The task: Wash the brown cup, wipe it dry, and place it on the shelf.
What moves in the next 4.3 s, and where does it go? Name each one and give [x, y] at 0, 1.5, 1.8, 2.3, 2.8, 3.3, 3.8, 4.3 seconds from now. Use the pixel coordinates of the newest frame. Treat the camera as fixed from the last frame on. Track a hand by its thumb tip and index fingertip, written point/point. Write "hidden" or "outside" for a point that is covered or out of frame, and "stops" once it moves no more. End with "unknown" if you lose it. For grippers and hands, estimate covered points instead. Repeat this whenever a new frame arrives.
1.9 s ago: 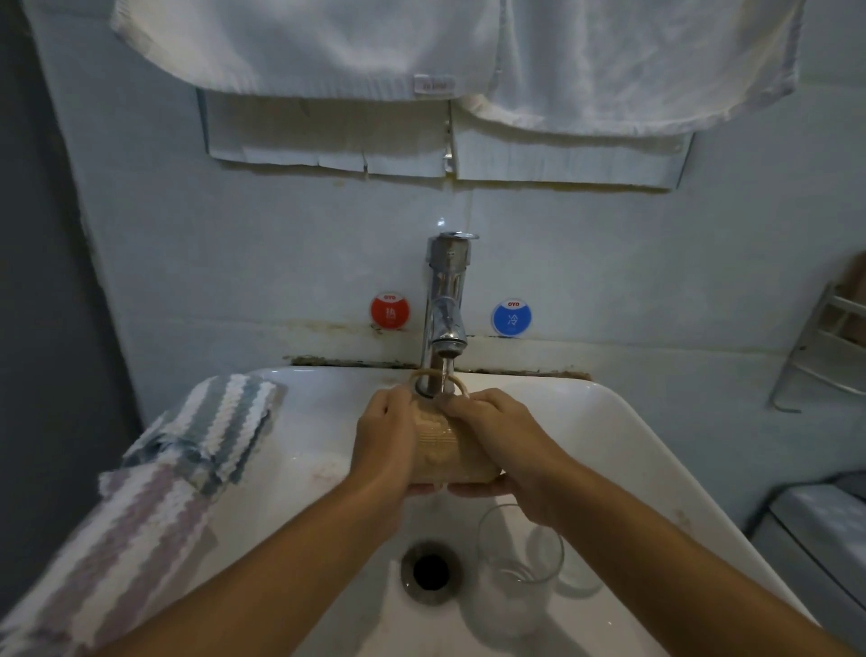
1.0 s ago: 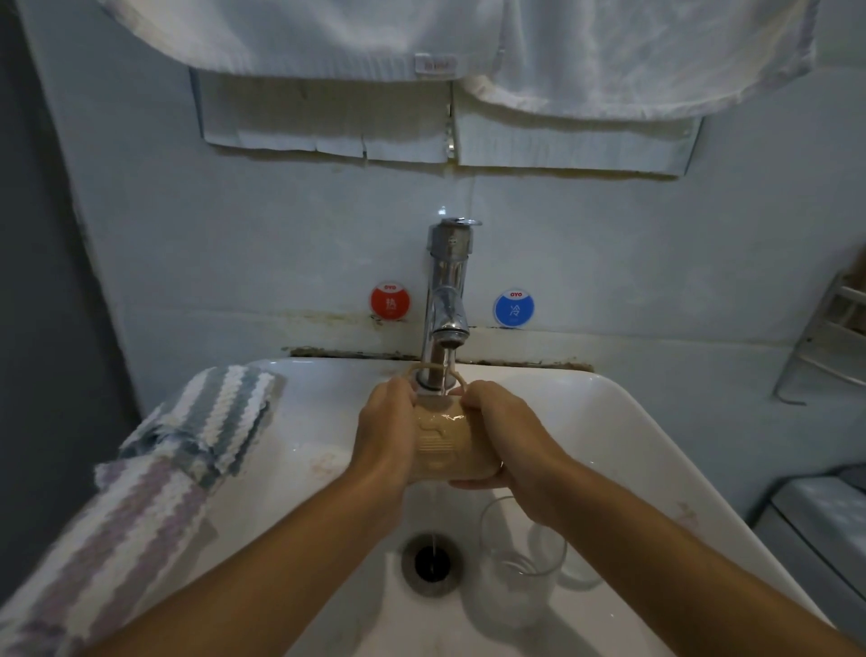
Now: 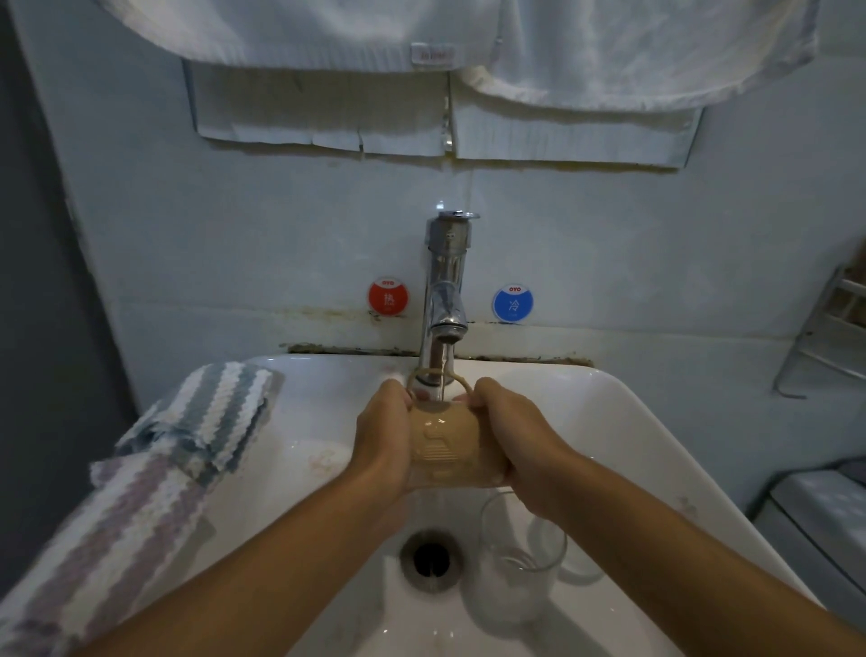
brown cup with handle: [448, 443] [467, 451] [465, 455] [478, 441] [443, 454] [414, 464] [413, 462] [413, 436]
left hand: [408, 393]/[436, 398] [439, 392]/[441, 375] [436, 379]/[435, 379] [441, 376]/[455, 399] [413, 360]/[435, 393] [410, 363]/[422, 403] [421, 369]/[425, 403] [367, 340]/[398, 371]
right hand: [468, 394]/[451, 409] [474, 376]/[474, 401] [473, 379]/[474, 403] [482, 366]/[478, 391] [459, 385]/[437, 397] [439, 375]/[427, 397] [431, 404]/[430, 399] [433, 383]/[410, 414]

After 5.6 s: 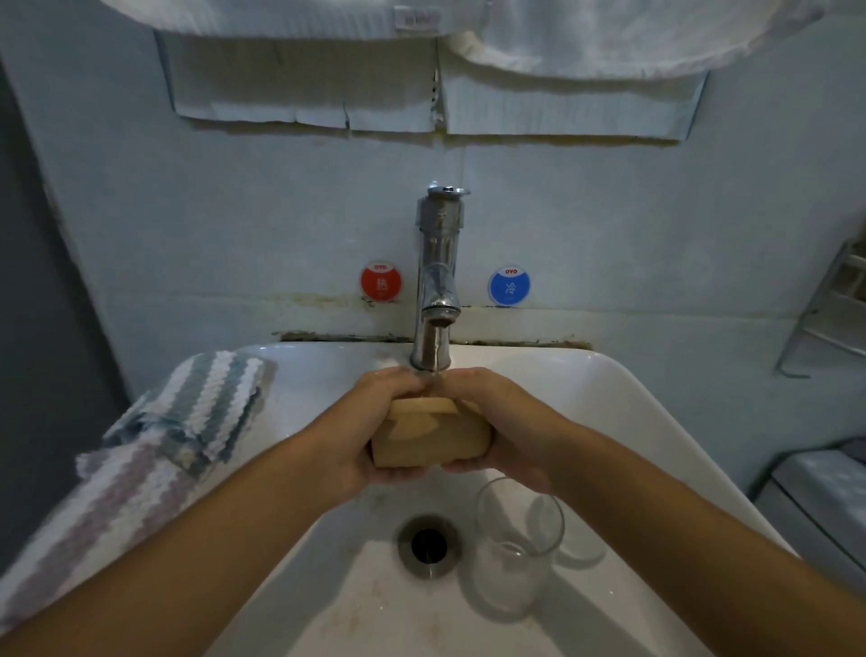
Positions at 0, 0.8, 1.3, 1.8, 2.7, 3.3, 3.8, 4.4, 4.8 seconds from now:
brown cup with handle: [430, 432] [434, 423] [433, 420] [443, 415] [458, 412] [438, 417] [445, 414] [436, 412] [450, 418]
left hand: [432, 377]/[436, 391] [392, 365]/[407, 382] [406, 364]/[420, 389] [418, 359]/[428, 357] [421, 342]/[430, 335] [418, 360]/[416, 353] [407, 350]/[420, 350] [388, 354]/[406, 358] [440, 367]/[423, 355]
right hand: [427, 380]/[423, 382] [437, 373]/[439, 383] [438, 383]/[434, 390] [461, 368]/[443, 376] [493, 363]/[470, 368] [452, 362]/[436, 359] [457, 355]/[446, 383] [475, 361]/[457, 382] [450, 362]/[446, 375]

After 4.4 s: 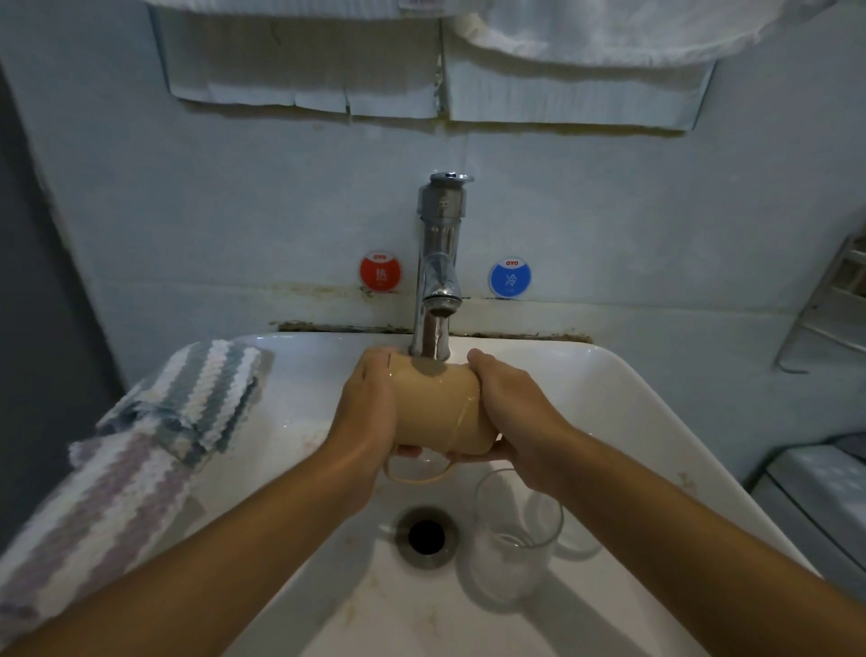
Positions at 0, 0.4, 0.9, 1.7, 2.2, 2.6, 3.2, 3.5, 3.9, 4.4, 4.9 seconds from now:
brown cup with handle: [436, 404] [449, 410] [455, 412] [445, 412] [427, 402] [429, 405] [432, 400] [442, 392] [439, 405] [456, 413] [459, 416]
left hand: [388, 345]/[405, 350] [440, 359]/[423, 346] [452, 365]/[431, 335] [416, 342]/[418, 338] [376, 337]/[385, 351] [388, 345]/[397, 363] [379, 333]/[409, 337] [388, 329]/[402, 323] [403, 344]/[394, 345] [431, 346]/[438, 353] [440, 355]/[440, 350]
right hand: [475, 353]/[457, 374] [450, 354]/[446, 367] [476, 355]/[462, 377] [441, 342]/[450, 370] [446, 359]/[424, 374] [449, 350]/[429, 372] [456, 354]/[433, 377] [465, 350]/[439, 367] [435, 341]/[440, 366] [471, 351]/[464, 373] [471, 348]/[465, 373]

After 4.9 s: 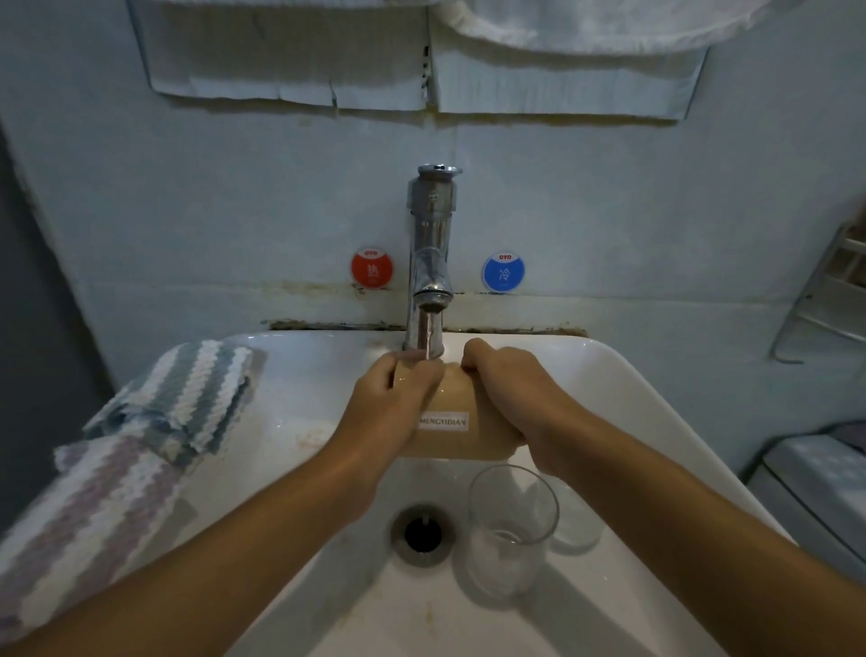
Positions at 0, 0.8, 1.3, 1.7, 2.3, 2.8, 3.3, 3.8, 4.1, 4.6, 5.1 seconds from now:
brown cup with handle: [453, 412] [439, 403] [456, 397] [453, 398] [449, 400] [428, 401] [412, 397] [417, 393] [422, 401] [420, 422] [413, 424]
left hand: [432, 351]/[432, 346] [412, 341]/[419, 336] [438, 353]/[446, 330] [427, 340]/[445, 335] [415, 338]/[417, 337] [377, 333]/[399, 334] [353, 333]/[381, 334] [364, 341]/[373, 351] [376, 344]/[392, 353] [382, 342]/[403, 357] [388, 342]/[406, 358]
right hand: [464, 344]/[458, 369] [458, 337]/[444, 361] [495, 327]/[477, 339] [492, 332]/[472, 345] [487, 339]/[457, 352] [430, 340]/[424, 352] [412, 367]/[403, 353] [419, 369]/[405, 340] [445, 331]/[427, 339] [444, 389]/[411, 375] [434, 353]/[413, 379]

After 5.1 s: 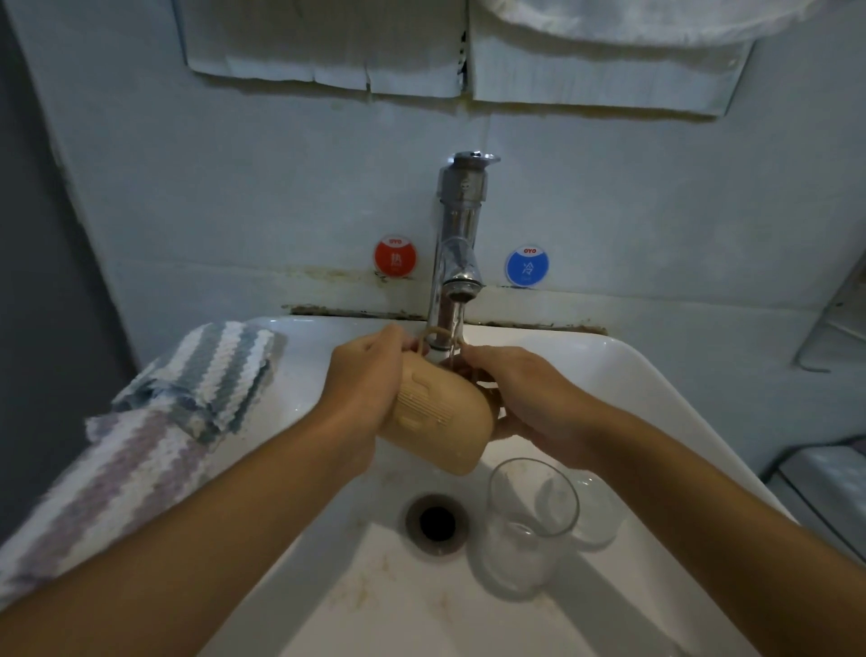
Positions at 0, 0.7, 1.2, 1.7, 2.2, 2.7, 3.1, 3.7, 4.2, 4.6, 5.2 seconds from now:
brown cup with handle: [434, 413] [435, 417] [449, 425] [450, 406] [448, 403] [455, 402] [470, 400] [458, 398] [455, 396] [455, 403] [452, 377]
left hand: [413, 330]/[430, 347] [403, 329]/[426, 330] [416, 328]/[442, 336] [406, 339]/[445, 366] [408, 344]/[435, 337] [416, 339]/[431, 346] [495, 336]/[474, 347] [501, 407]/[476, 343] [489, 399]/[471, 351] [490, 424]/[477, 356] [493, 366]/[452, 319]
right hand: [458, 343]/[435, 369] [456, 351]/[435, 371] [459, 341]/[446, 368] [485, 339]/[462, 367] [464, 354]/[455, 370] [475, 357]/[466, 370] [485, 352]/[469, 364] [489, 347]/[468, 365] [498, 342]/[478, 363] [476, 429]/[456, 359] [459, 420]/[467, 317]

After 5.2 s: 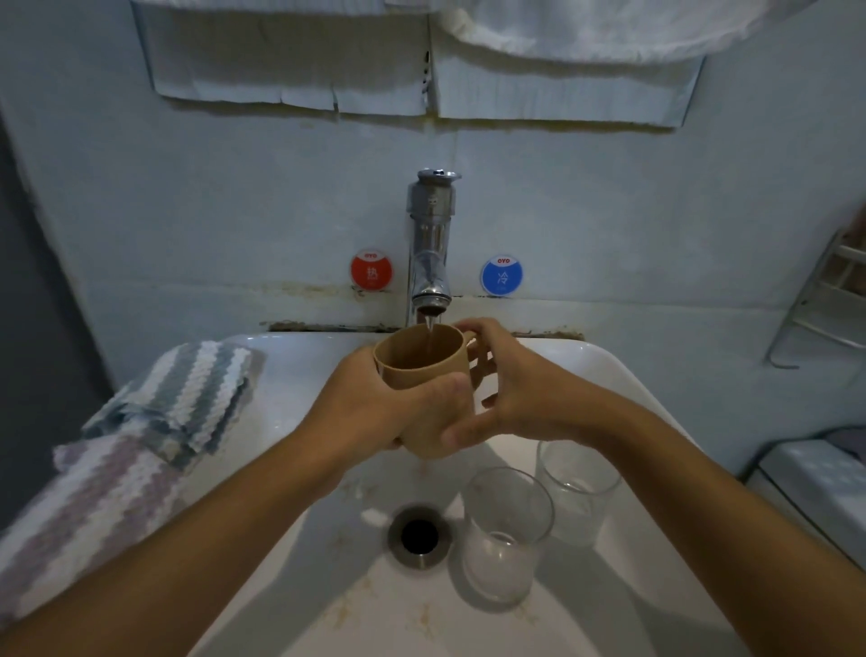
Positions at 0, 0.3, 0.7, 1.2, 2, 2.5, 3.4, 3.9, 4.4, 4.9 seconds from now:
brown cup with handle: [428, 389] [437, 387] [446, 393] [452, 391] [451, 397] [449, 394] [454, 388] [458, 384] [452, 385] [463, 390]
left hand: [464, 377]/[426, 332] [473, 377]/[408, 337] [475, 419]/[460, 432] [482, 411]/[475, 421] [481, 419]/[477, 422] [478, 419]/[469, 428] [464, 411]/[480, 420] [485, 383]/[486, 400] [468, 419]/[482, 406] [475, 369]/[478, 397]
right hand: [435, 431]/[442, 328] [414, 440]/[449, 308] [427, 457]/[434, 321] [438, 456]/[434, 327] [434, 463]/[428, 335] [432, 462]/[427, 332] [451, 450]/[442, 368] [456, 439]/[458, 364] [449, 438]/[449, 363] [453, 420]/[455, 352]

